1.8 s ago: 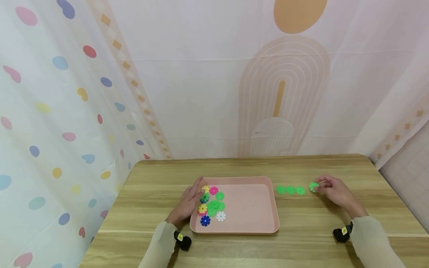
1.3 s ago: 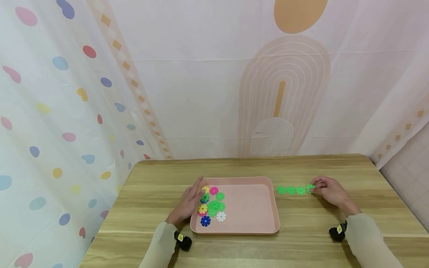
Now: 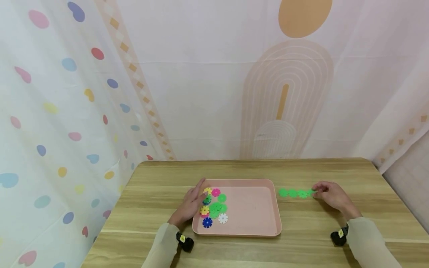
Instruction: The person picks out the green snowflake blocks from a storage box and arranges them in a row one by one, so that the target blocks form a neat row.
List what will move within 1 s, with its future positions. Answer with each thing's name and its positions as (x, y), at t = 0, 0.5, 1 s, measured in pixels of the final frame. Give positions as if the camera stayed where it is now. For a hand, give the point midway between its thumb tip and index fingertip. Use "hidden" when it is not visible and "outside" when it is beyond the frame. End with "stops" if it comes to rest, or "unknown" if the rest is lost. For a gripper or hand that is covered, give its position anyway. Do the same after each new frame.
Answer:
right hand: (301, 192) (297, 185) (273, 175)

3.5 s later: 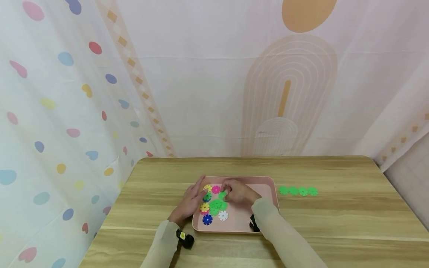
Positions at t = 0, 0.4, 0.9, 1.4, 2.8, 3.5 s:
light green snowflake block: (223, 195) (223, 196) (224, 196) (224, 197) (243, 184) (265, 178)
right hand: (213, 196) (213, 196) (214, 196) (216, 195) (235, 181) (256, 175)

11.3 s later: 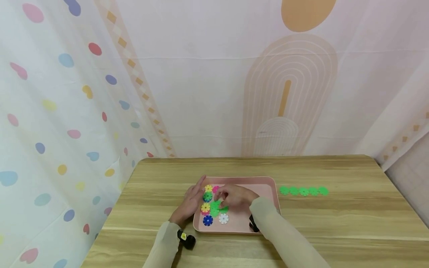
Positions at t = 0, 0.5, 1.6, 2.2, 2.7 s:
light green snowflake block: (219, 203) (219, 203) (220, 202) (221, 200) (229, 194)
right hand: (208, 204) (209, 203) (210, 201) (212, 197) (219, 191)

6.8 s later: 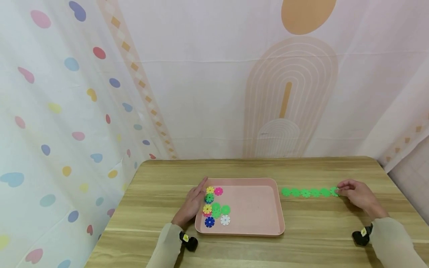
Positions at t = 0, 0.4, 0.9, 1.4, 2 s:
right hand: (325, 188) (325, 188) (325, 189) (325, 188) (312, 179)

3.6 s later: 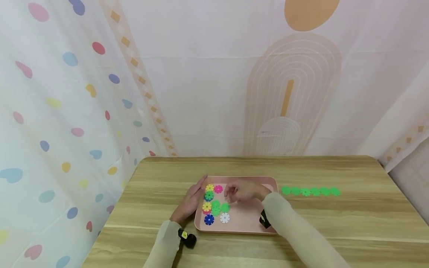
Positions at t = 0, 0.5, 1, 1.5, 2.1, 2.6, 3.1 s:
light green snowflake block: (225, 208) (225, 208) (225, 207) (226, 206) (226, 206) (230, 201) (246, 189)
right hand: (219, 198) (214, 207) (215, 208) (216, 207) (217, 205) (220, 197) (235, 187)

